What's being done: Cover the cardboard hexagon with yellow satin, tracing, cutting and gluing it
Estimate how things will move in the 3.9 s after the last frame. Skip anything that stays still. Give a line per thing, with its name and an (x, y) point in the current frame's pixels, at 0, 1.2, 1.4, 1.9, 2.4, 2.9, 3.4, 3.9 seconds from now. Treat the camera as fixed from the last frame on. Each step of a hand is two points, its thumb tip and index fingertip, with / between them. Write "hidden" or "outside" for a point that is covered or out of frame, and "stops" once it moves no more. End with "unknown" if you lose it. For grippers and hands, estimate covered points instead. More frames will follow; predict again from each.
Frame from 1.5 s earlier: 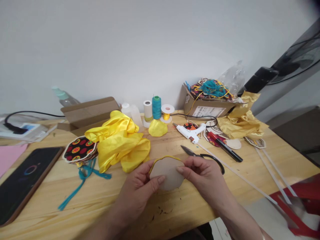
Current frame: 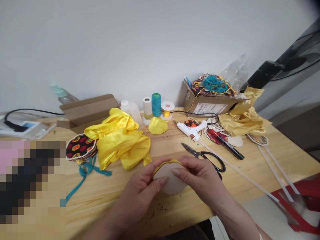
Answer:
left hand: (167, 176)/(171, 160) (172, 186)/(179, 174) (172, 181)/(174, 179) (168, 179)/(170, 173) (168, 182)/(171, 180) (169, 181)/(171, 174) (167, 181)/(171, 174) (169, 183)/(171, 172)
right hand: (172, 170)/(171, 175) (171, 180)/(173, 192) (169, 176)/(172, 176) (180, 163)/(176, 171) (179, 171)/(180, 180) (182, 161)/(184, 173) (174, 176)/(176, 176) (174, 170)/(178, 176)

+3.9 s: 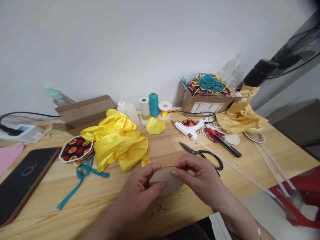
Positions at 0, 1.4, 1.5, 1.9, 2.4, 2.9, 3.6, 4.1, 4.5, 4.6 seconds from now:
cardboard hexagon with yellow satin piece: (166, 179) (164, 176) (164, 176) (164, 178) (165, 179) (167, 179) (166, 177) (160, 170) (154, 167) (153, 166)
left hand: (167, 183)/(169, 172) (165, 178)/(173, 170) (165, 179)/(174, 168) (166, 180)/(177, 167) (165, 181)/(177, 171) (160, 181)/(176, 171) (157, 180)/(174, 170) (159, 173)/(167, 159) (156, 165)/(159, 151) (155, 166)/(157, 151)
right hand: (172, 170)/(176, 176) (168, 183)/(167, 170) (169, 180)/(166, 172) (168, 179)/(167, 172) (171, 174)/(172, 179) (173, 172)/(177, 181) (172, 168)/(178, 178) (165, 153)/(169, 162) (162, 154)/(160, 156) (159, 161)/(159, 158)

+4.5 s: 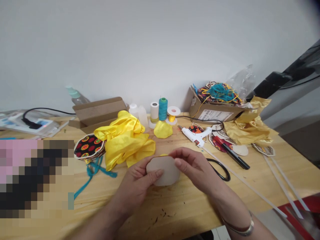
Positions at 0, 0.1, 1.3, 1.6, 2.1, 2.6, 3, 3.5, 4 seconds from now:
left hand: (165, 170)/(167, 156) (163, 170)/(166, 155) (152, 158)/(161, 158) (151, 158)/(163, 159) (146, 151)/(167, 155) (167, 173)/(166, 153) (167, 173)/(166, 152) (165, 171)/(164, 151) (165, 175)/(164, 150)
right hand: (172, 159)/(169, 160) (168, 166)/(167, 162) (173, 160)/(175, 164) (173, 161)/(174, 163) (173, 159)/(173, 162) (172, 160)/(172, 162) (172, 160)/(174, 163) (176, 167)/(166, 164) (174, 162)/(168, 162)

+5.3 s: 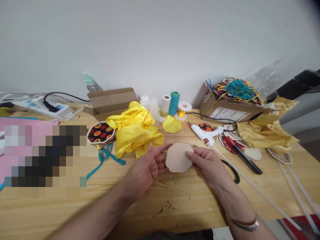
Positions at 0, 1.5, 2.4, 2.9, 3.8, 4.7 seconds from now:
cardboard hexagon with yellow satin piece: (179, 157) (179, 160) (174, 156) (175, 156) (171, 167) (172, 174)
left hand: (156, 142)/(175, 144) (176, 165)/(174, 145) (171, 158)/(167, 142) (172, 158)/(167, 143) (171, 172)/(174, 151) (173, 178)/(167, 171)
right hand: (186, 152)/(179, 151) (184, 154)/(178, 152) (181, 159)/(183, 167) (182, 159)/(183, 166) (183, 170)/(181, 179) (183, 174)/(186, 187)

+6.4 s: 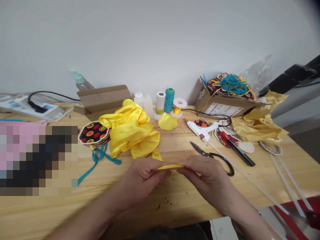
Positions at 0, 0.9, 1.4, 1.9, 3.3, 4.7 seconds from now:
left hand: (169, 171)/(177, 173) (163, 172)/(173, 163) (164, 170)/(172, 162) (166, 170)/(171, 161) (164, 172)/(179, 163) (167, 174)/(177, 175)
right hand: (179, 170)/(173, 173) (175, 171)/(176, 181) (180, 168)/(179, 177) (175, 173)/(177, 180) (173, 182)/(172, 170) (175, 171)/(171, 172)

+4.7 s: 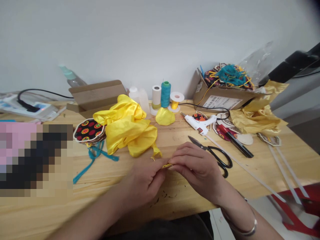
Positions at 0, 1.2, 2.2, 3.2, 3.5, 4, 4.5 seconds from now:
cardboard hexagon with yellow satin piece: (167, 165) (164, 162) (164, 157) stops
left hand: (164, 168)/(174, 169) (167, 164)/(177, 166) (167, 154)/(168, 154) (151, 140)/(166, 146) (150, 139)/(167, 149) (148, 138)/(168, 149) (165, 156)/(169, 150)
right hand: (171, 165)/(167, 166) (168, 160)/(168, 164) (167, 152)/(162, 147) (169, 151)/(171, 155) (168, 152)/(170, 155) (168, 154)/(170, 157) (169, 152)/(173, 156)

